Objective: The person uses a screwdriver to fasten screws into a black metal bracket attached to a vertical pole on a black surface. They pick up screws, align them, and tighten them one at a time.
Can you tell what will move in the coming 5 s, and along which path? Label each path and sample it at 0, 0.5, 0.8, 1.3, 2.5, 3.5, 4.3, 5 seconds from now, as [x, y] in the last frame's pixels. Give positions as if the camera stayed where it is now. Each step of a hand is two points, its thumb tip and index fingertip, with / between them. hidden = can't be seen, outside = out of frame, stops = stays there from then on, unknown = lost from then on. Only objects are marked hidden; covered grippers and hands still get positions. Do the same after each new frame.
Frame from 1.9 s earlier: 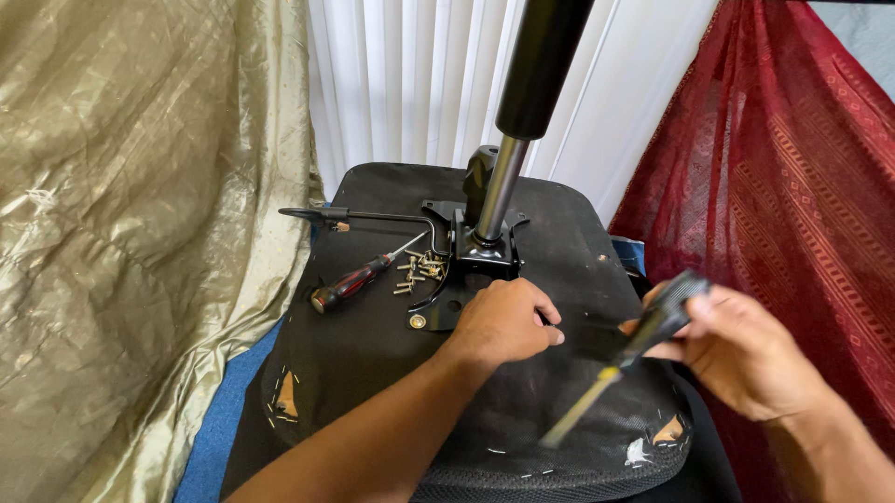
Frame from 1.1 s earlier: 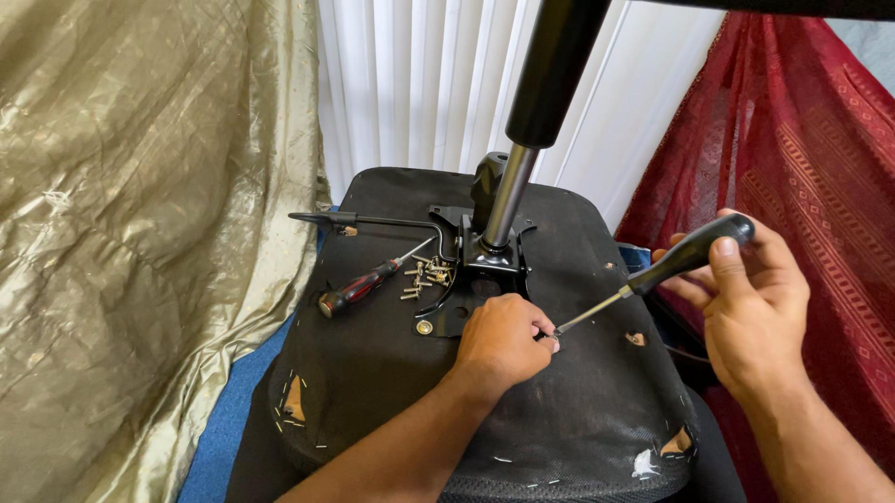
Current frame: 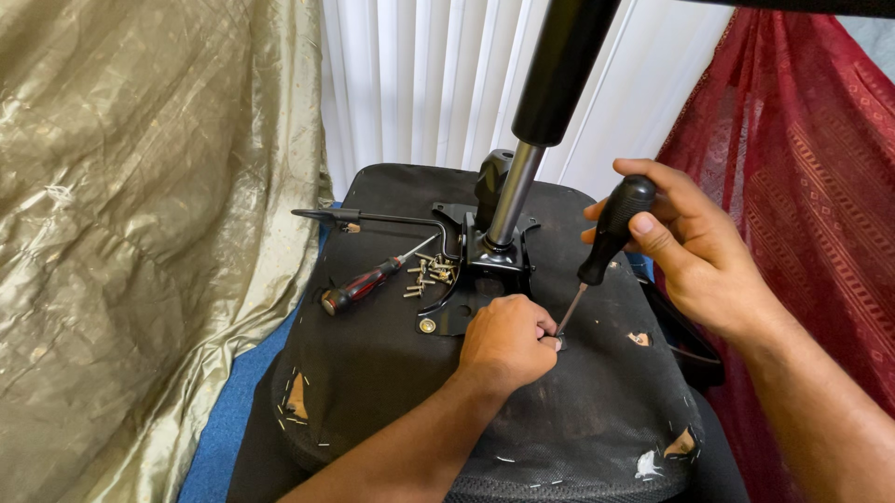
black-handled screwdriver: [603, 253] [603, 255] [609, 256] [623, 252] [637, 265] [619, 249] [618, 251] [630, 261]
left hand: [557, 345]/[553, 337] [556, 344]/[553, 337] [557, 342]/[552, 334] [559, 342]/[558, 328] [563, 338]/[561, 321] [561, 339]/[561, 316] stops
right hand: [635, 214]/[615, 166] [633, 224]/[619, 171] [605, 233]/[626, 176] [629, 220]/[655, 162] [640, 231]/[666, 198] [647, 218]/[647, 162] [631, 213]/[639, 169] [643, 214]/[656, 187]

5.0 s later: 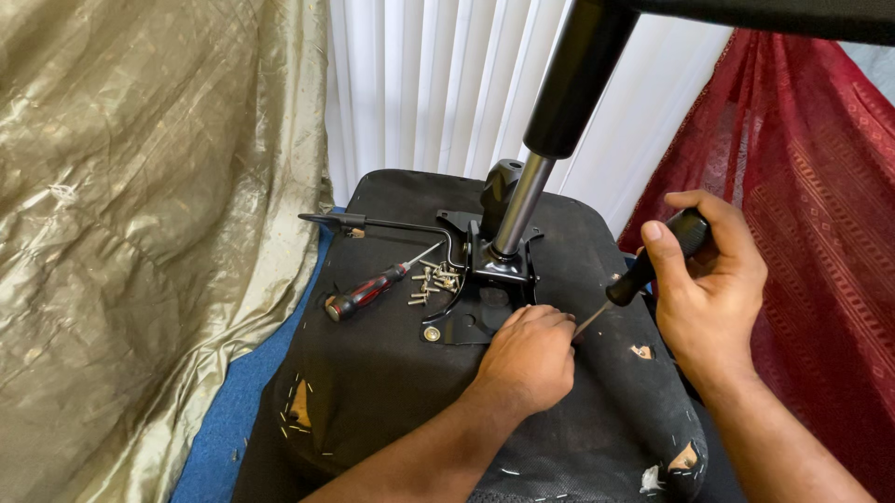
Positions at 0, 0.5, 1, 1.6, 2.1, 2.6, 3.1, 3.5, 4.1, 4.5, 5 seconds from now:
black-handled screwdriver: [640, 272] [633, 265] [629, 259] [627, 260] [631, 260] [636, 265] [635, 265] [635, 262] [636, 260] [642, 271] [640, 263]
right hand: [655, 227]/[669, 200] [658, 222]/[658, 184] [665, 213]/[654, 182] [664, 217]/[646, 179] [676, 209]/[656, 174] [663, 213]/[667, 183] [651, 218]/[660, 193] [674, 226]/[663, 179] [669, 222]/[671, 171] [640, 224]/[676, 195] [674, 214]/[671, 177]

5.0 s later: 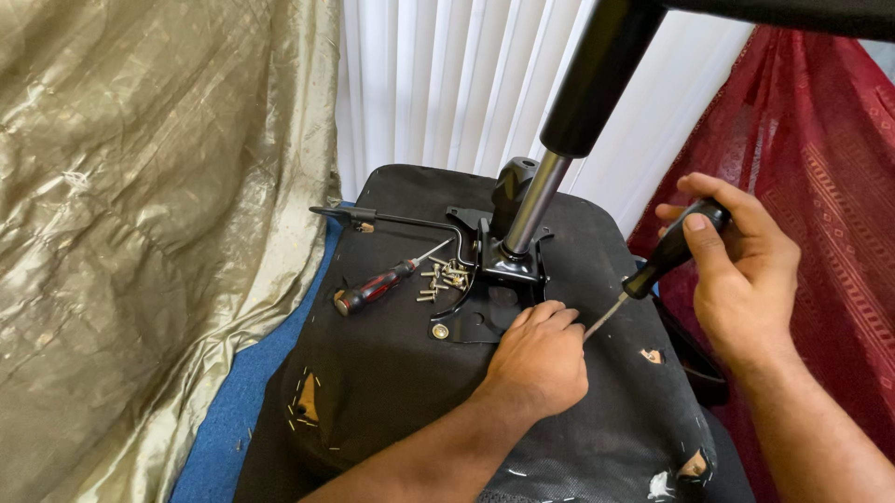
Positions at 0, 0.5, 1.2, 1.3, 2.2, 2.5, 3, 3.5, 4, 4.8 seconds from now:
right hand: [691, 219]/[689, 181] [692, 204]/[673, 182] [709, 195]/[678, 196] [701, 198]/[667, 182] [700, 207]/[679, 185] [697, 206]/[685, 193] [692, 199]/[690, 202] [712, 203]/[683, 197] [693, 199]/[678, 194] [718, 210]/[693, 181]

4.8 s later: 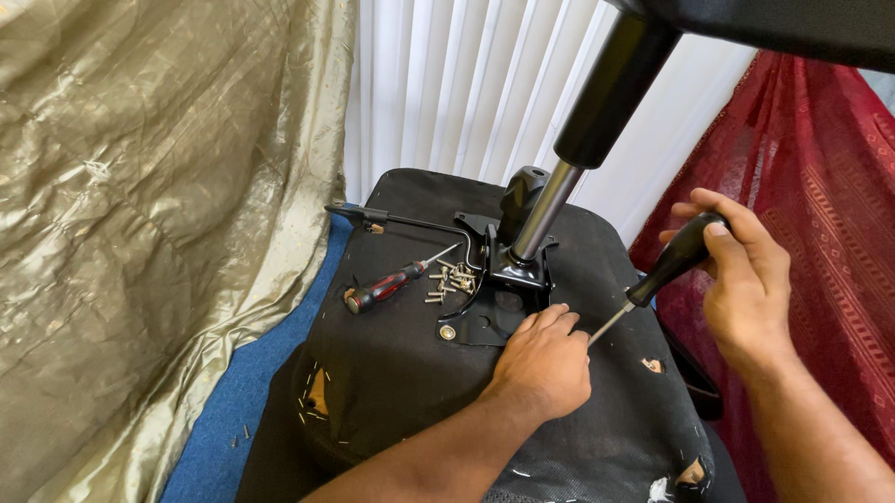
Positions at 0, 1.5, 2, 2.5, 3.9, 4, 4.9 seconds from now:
black-handled screwdriver: [657, 278] [635, 263] [638, 265] [651, 274] stops
right hand: [718, 226]/[695, 197] [674, 216]/[654, 182] [663, 221]/[661, 191] [658, 226]/[676, 202] [672, 220]/[676, 198] [665, 219]/[678, 207] [705, 219]/[682, 203]

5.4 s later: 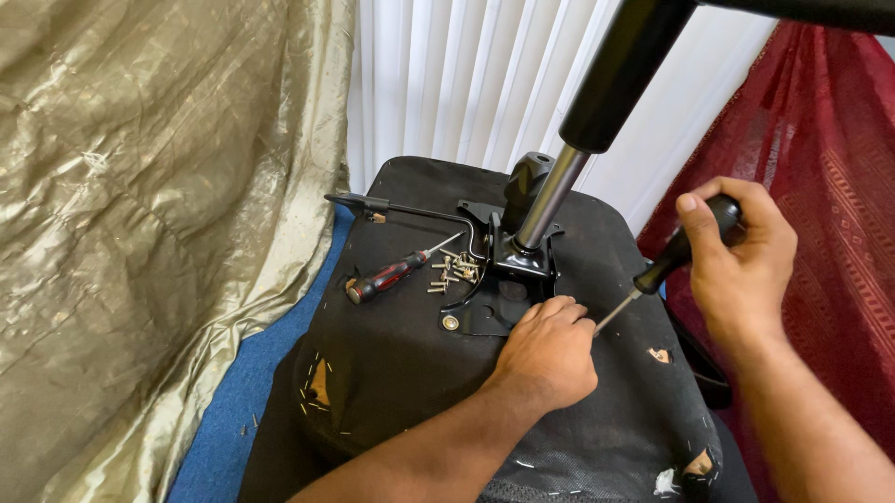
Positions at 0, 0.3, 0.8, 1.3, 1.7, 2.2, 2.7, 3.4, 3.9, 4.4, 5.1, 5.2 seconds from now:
right hand: [690, 198]/[699, 196] [722, 204]/[699, 190] [694, 201]/[705, 193] [686, 216]/[706, 184] [713, 214]/[709, 184] [696, 213]/[713, 201] [696, 219]/[710, 192] [674, 213]/[685, 187] [673, 219]/[677, 179] [696, 208]/[684, 179] [707, 222]/[707, 179] [692, 225]/[690, 177]

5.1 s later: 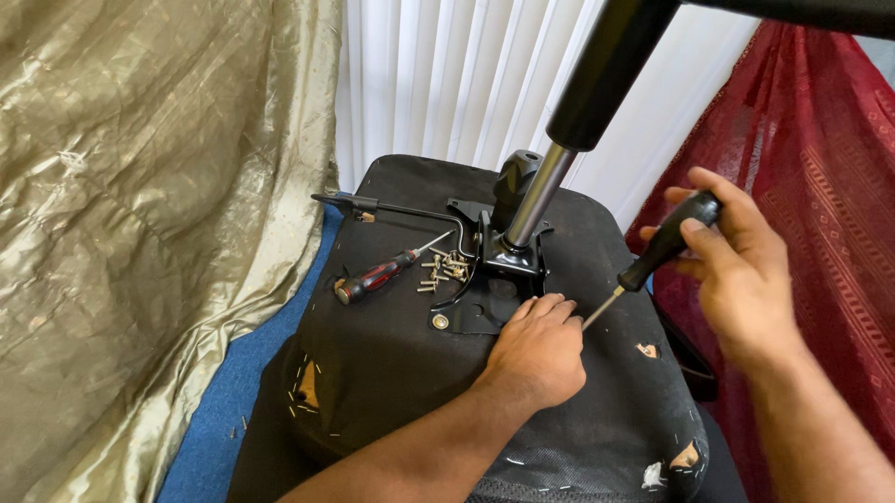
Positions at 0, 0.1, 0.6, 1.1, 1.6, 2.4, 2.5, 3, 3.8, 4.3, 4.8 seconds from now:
right hand: [695, 220]/[695, 177] [680, 223]/[677, 175] [704, 225]/[711, 205] [656, 208]/[687, 193] [670, 211]/[683, 167] [677, 221]/[694, 178] [658, 214]/[681, 178] [665, 211]/[666, 168] [651, 213]/[666, 180] [673, 201]/[664, 177] [679, 210]/[697, 194]

